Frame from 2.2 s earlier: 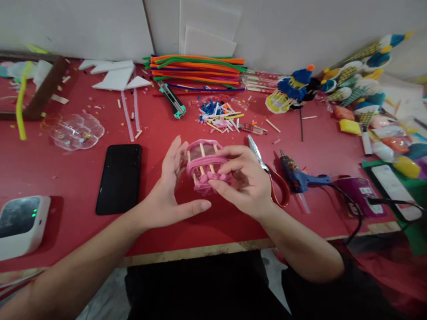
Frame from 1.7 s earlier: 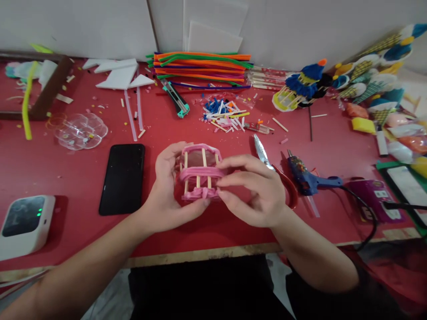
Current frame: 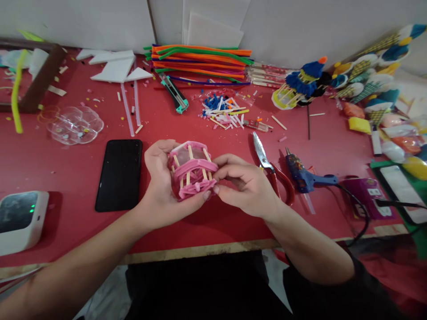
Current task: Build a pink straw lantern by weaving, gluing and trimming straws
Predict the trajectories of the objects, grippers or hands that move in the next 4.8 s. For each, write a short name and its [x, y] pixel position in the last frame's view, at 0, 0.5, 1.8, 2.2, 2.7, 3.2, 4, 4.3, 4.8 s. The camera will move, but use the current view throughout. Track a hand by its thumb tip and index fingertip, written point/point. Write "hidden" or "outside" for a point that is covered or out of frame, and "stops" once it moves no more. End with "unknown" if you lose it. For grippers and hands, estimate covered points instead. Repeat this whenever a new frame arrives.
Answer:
pink straw lantern frame: [193, 170] [193, 169] [206, 166] [203, 170] [203, 161] [202, 162] [204, 163] [199, 158] [201, 156]
left hand: [208, 194]/[192, 153] [210, 197]/[189, 152] [182, 168]/[197, 151] [204, 180]/[199, 159] [201, 177]/[195, 164] [198, 171]/[194, 166] [200, 173]/[196, 171] [187, 161]/[183, 161] [191, 168]/[166, 144]
right hand: [212, 189]/[212, 189] [212, 188]/[212, 187] [225, 160]/[225, 164] [221, 167]/[218, 172] [221, 170]/[222, 173] [218, 173]/[219, 173] [217, 174]/[217, 176] [222, 169]/[220, 164] [219, 172]/[218, 170]

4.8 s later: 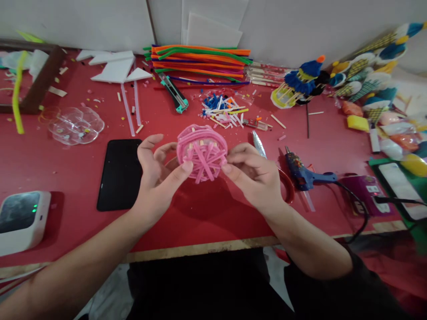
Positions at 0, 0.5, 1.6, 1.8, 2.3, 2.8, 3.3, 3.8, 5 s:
right hand: [219, 170]/[218, 168] [216, 177]/[216, 175] [216, 179]/[215, 179] [214, 177]/[214, 176] [209, 180]/[215, 176] [218, 169]/[221, 175] [222, 169]/[231, 180] [223, 178]/[219, 173] [216, 180]/[213, 177]

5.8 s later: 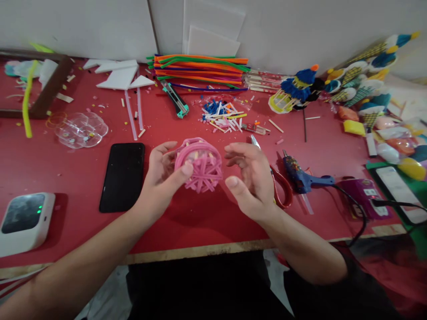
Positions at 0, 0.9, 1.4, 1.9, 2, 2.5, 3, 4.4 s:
pink straw lantern frame: [199, 164] [207, 170] [205, 170] [200, 167] [200, 167] [202, 167] [198, 170] [196, 163]
left hand: [193, 164]/[178, 148] [204, 172]/[188, 151] [204, 173]/[186, 152] [207, 180]/[182, 148] [207, 180]/[182, 148] [206, 181]/[181, 148] [210, 187]/[181, 148] [206, 186]/[174, 146]
right hand: [223, 180]/[225, 156] [224, 169]/[223, 179] [220, 170]/[222, 180] [215, 178]/[215, 185] [215, 179]/[215, 186] [216, 177]/[217, 185] [215, 183]/[218, 176] [217, 181]/[218, 180]

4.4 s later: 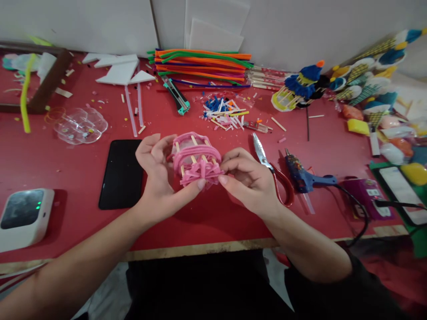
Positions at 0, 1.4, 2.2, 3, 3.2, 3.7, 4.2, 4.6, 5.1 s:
pink straw lantern frame: [197, 160] [196, 167] [199, 176] [199, 174] [195, 169] [200, 164] [198, 164] [194, 163] [198, 166]
left hand: [206, 185]/[174, 143] [207, 191]/[191, 149] unknown
right hand: [217, 179]/[218, 178] [218, 179]/[216, 180] [215, 188]/[218, 187] [215, 187]/[215, 178] [212, 184]/[213, 182] [219, 166]/[220, 167] [218, 174]/[216, 174] [220, 175]/[215, 168] [217, 175]/[215, 182]

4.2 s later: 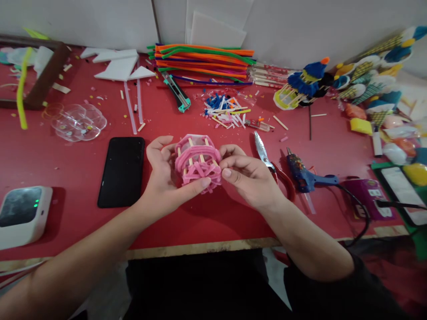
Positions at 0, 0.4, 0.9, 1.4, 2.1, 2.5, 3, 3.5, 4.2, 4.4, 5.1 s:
pink straw lantern frame: [198, 163] [195, 161] [198, 164] [210, 167] [196, 155] [192, 157] [181, 141] [177, 143] [182, 146] [184, 146] [185, 147]
scissors with red and yellow handles: [269, 164] [269, 164] [269, 164] [269, 164] [269, 164] [269, 164] [267, 164] [259, 173] [239, 189] [238, 192] [239, 187]
left hand: [208, 185]/[177, 147] [209, 185]/[179, 147] [214, 191]/[194, 150] [217, 200]/[205, 148] [207, 185]/[189, 140] [165, 139]/[199, 146] [171, 140]/[176, 130] [167, 146]/[167, 130] [183, 162]/[172, 131] [186, 163]/[174, 131] [192, 162]/[178, 133]
right hand: [219, 173]/[217, 172] [221, 174]/[216, 167] [218, 174]/[216, 181] [231, 155]/[229, 160] [221, 171]/[223, 154] [216, 168]/[212, 156] [266, 190]/[270, 185] [261, 192]/[261, 190] [232, 214]/[248, 202] [232, 214]/[247, 205] [236, 204]/[247, 200]

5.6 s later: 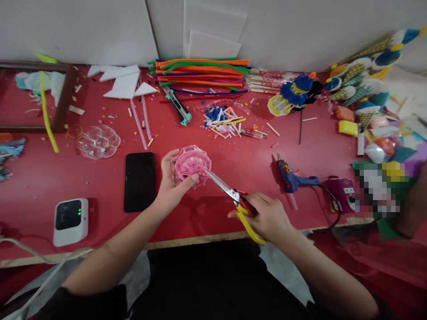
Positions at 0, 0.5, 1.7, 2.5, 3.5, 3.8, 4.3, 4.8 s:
scissors with red and yellow handles: [235, 196] [242, 195] stops
left hand: [197, 176]/[181, 155] [198, 187]/[191, 162] [201, 187]/[183, 158] [198, 186]/[187, 158] [202, 190]/[192, 156] [203, 187]/[189, 159] [201, 186]/[189, 155] [201, 190]/[191, 154]
right hand: [231, 207]/[244, 209] [242, 207]/[247, 199] [237, 212]/[255, 212] [240, 206]/[247, 198] [239, 201]/[247, 200] [238, 203]/[254, 210] [241, 200]/[251, 200] [239, 204]/[248, 200]

